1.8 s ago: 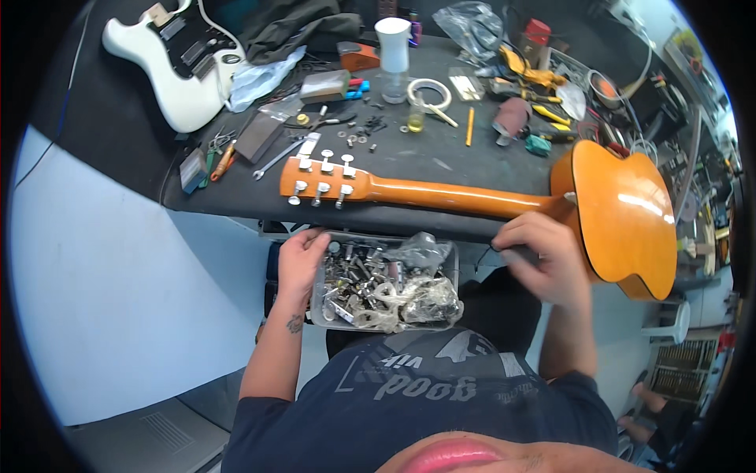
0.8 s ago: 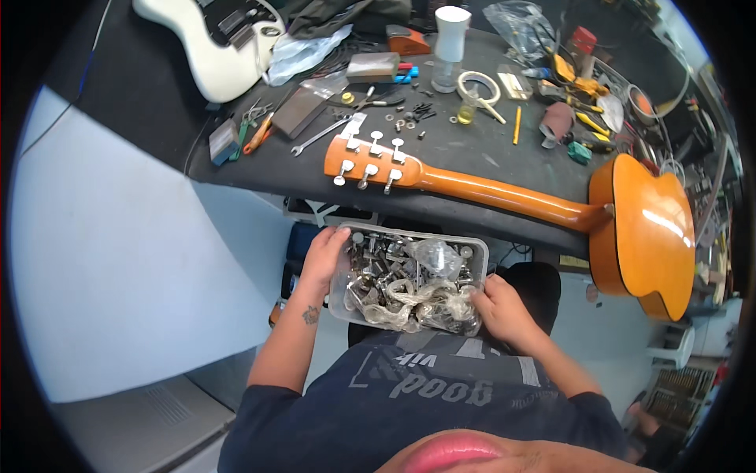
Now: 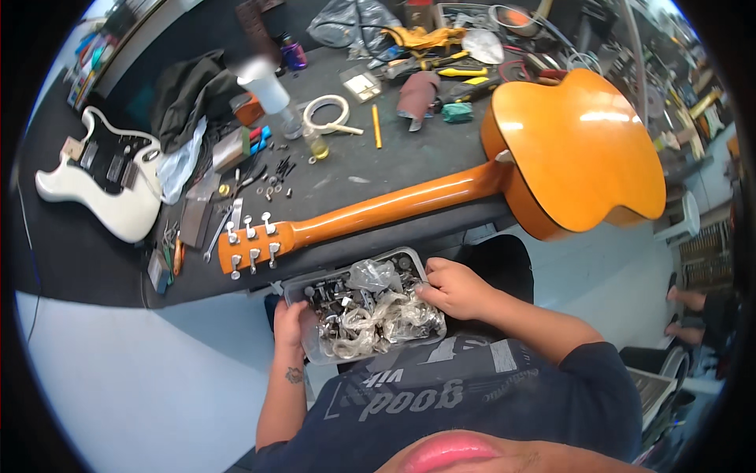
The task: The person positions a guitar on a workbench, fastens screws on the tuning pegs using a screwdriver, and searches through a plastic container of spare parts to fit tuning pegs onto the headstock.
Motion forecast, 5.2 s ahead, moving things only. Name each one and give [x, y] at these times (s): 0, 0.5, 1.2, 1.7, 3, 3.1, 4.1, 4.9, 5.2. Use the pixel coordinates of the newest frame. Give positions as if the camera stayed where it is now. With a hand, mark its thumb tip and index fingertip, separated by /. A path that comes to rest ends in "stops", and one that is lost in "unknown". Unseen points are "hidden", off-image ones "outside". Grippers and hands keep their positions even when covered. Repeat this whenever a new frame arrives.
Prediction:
orange acoustic guitar: [517, 166] [517, 166] [517, 166] [517, 166] [535, 229] [529, 223] [511, 157] [504, 151] [504, 156]
left hand: [303, 299]/[302, 287] [303, 296]/[302, 285] [295, 295]/[290, 276] [292, 295]/[287, 272] [339, 256]/[349, 227] [337, 256]/[347, 227] [348, 225]/[345, 192] [350, 222]/[346, 192] [345, 247]/[342, 213]
right hand: [419, 288]/[433, 292] [425, 295]/[434, 299] [424, 290]/[436, 290] [543, 228]/[528, 227] [629, 285]/[615, 264] [628, 277]/[614, 256] [623, 181]/[607, 177] [598, 175]/[609, 144] [424, 240]/[417, 232]

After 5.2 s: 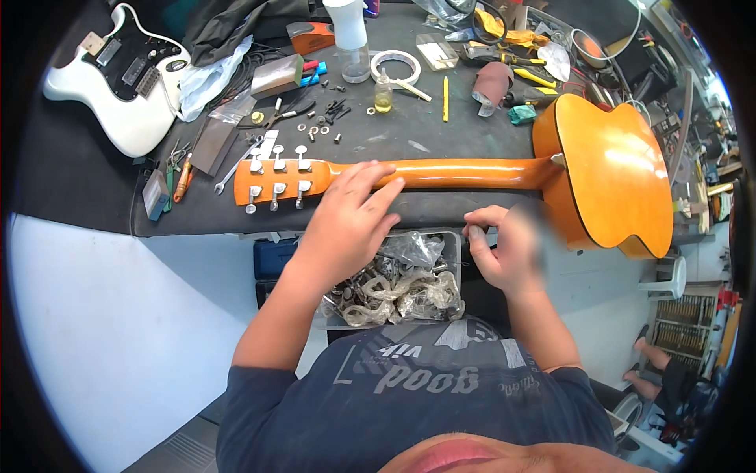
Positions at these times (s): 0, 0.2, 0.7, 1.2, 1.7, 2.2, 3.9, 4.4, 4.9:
yellow and black screwdriver: hidden hidden hidden hidden hidden hidden hidden [191, 133] [216, 151]
left hand: [388, 213]/[399, 176] [275, 190]/[269, 160] [211, 170]/[207, 165] [229, 172]/[220, 159] [221, 174]/[212, 167] [233, 245]/[221, 232] [217, 249]/[220, 239] [238, 155]/[229, 140] [246, 156]/[245, 152]
right hand: [473, 226]/[471, 217] [485, 219]/[483, 211] [474, 196]/[475, 180] [477, 194]/[478, 182] [469, 199]/[471, 188] [585, 112]/[579, 103] unknown

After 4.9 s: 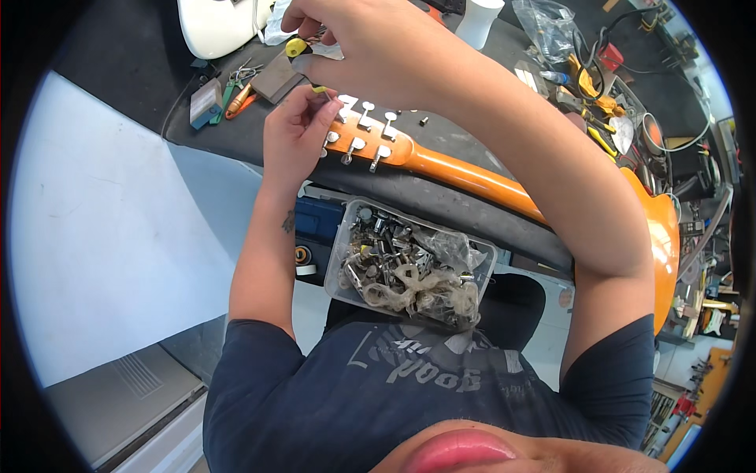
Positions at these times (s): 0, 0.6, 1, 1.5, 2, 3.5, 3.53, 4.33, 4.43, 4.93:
yellow and black screwdriver: [313, 80] [319, 83] [329, 84] [343, 80] [348, 80] [344, 87] stops
left hand: [333, 99]/[332, 95] [336, 100]/[332, 95] [342, 102]/[339, 92] [343, 102]/[347, 92] [347, 104]/[349, 95] stops
right hand: [314, 58]/[302, 21] [298, 59]/[300, 32] [346, 66]/[346, 58] [351, 50]/[342, 46] [350, 53]/[341, 46] [369, 51]/[364, 38] [369, 47]/[366, 35] [362, 64]/[369, 53] [359, 68]/[378, 57] [354, 65]/[364, 49]

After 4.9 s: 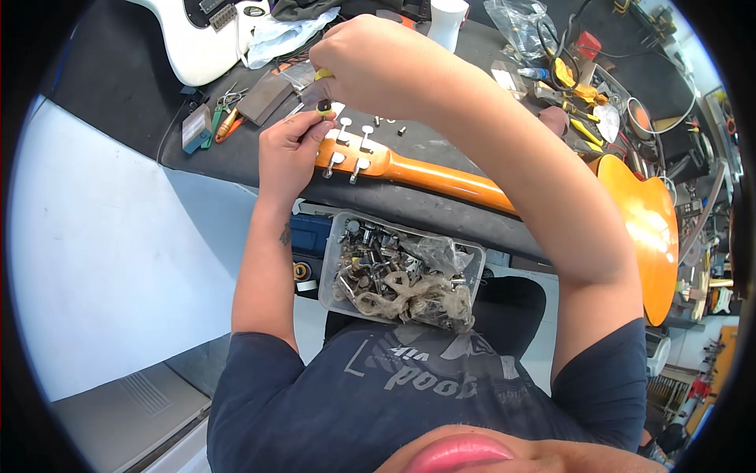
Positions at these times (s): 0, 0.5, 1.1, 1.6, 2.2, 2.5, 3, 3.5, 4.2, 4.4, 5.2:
yellow and black screwdriver: [325, 106] [340, 94] [351, 106] [350, 115] [354, 114] [353, 110] [381, 115] [381, 119] [377, 116] [382, 122] [368, 131]
left hand: [329, 121]/[330, 111] [343, 118]/[345, 107] [354, 125]/[354, 119] [353, 132]/[356, 122] [354, 131]/[357, 123] [352, 129]/[355, 122] [375, 135]/[377, 126] [375, 138]/[377, 129] [373, 138]/[379, 131] [374, 148]/[380, 139] [373, 146]/[379, 138]
right hand: [328, 83]/[337, 67] [341, 41]/[372, 36] [364, 86]/[347, 73] [359, 95]/[376, 87] [384, 98]/[391, 96] [369, 91]/[376, 78] [407, 97]/[378, 72] [415, 101]/[399, 93] [409, 94]/[437, 99] [405, 97]/[409, 76] [397, 130]/[394, 122]

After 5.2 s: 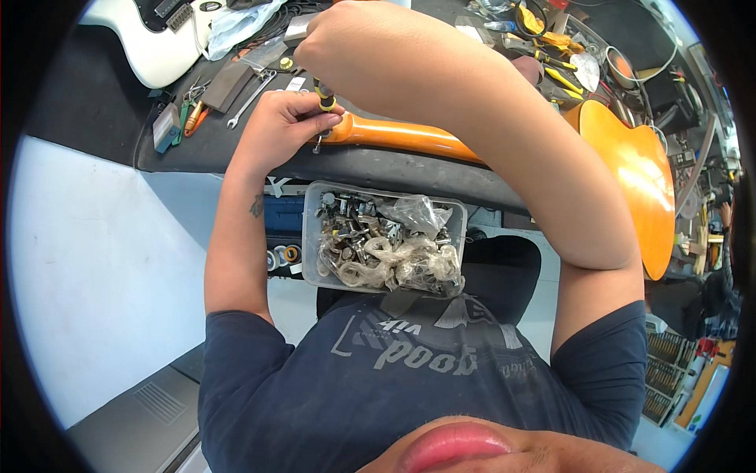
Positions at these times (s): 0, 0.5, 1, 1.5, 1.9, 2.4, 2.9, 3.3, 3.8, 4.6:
yellow and black screwdriver: [326, 98] [298, 82] [292, 88] [300, 96] [256, 84] [262, 90] [269, 101] [214, 90] [233, 111] [234, 104]
left hand: [336, 113]/[341, 104] [312, 102]/[313, 99] [308, 107]/[309, 103] [310, 113]/[315, 105] [275, 104]/[278, 94] [281, 108]/[286, 100] [282, 115]/[288, 109] [241, 99]/[248, 89] [219, 132]/[215, 124] [229, 117]/[224, 105]
right hand: [352, 91]/[349, 83] [336, 51]/[317, 29] [312, 68]/[290, 49] [322, 84]/[321, 74] [302, 38]/[280, 16] [276, 71]/[249, 58] [289, 87]/[283, 80] [297, 43]/[303, 30] [389, 119]/[392, 100] [386, 128]/[397, 121]

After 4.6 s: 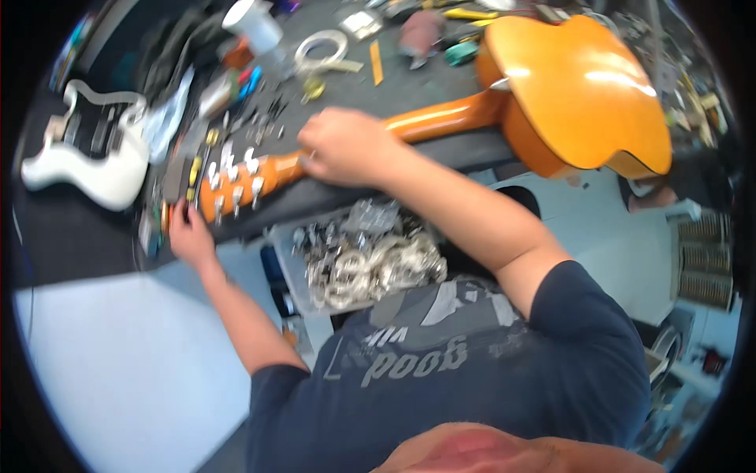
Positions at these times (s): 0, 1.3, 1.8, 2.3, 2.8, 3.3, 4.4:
left hand: [190, 204]/[182, 196] [317, 261]/[308, 241] [355, 277]/[350, 263] [351, 278]/[330, 243] [332, 253]/[313, 243] [332, 275]/[321, 260] [333, 260]/[329, 254]
right hand: [309, 155]/[317, 143] [315, 135]/[309, 122] [314, 140]/[307, 127] [307, 147]/[300, 135] [314, 145]/[309, 135] [305, 147]/[299, 137] [304, 150]/[306, 142]

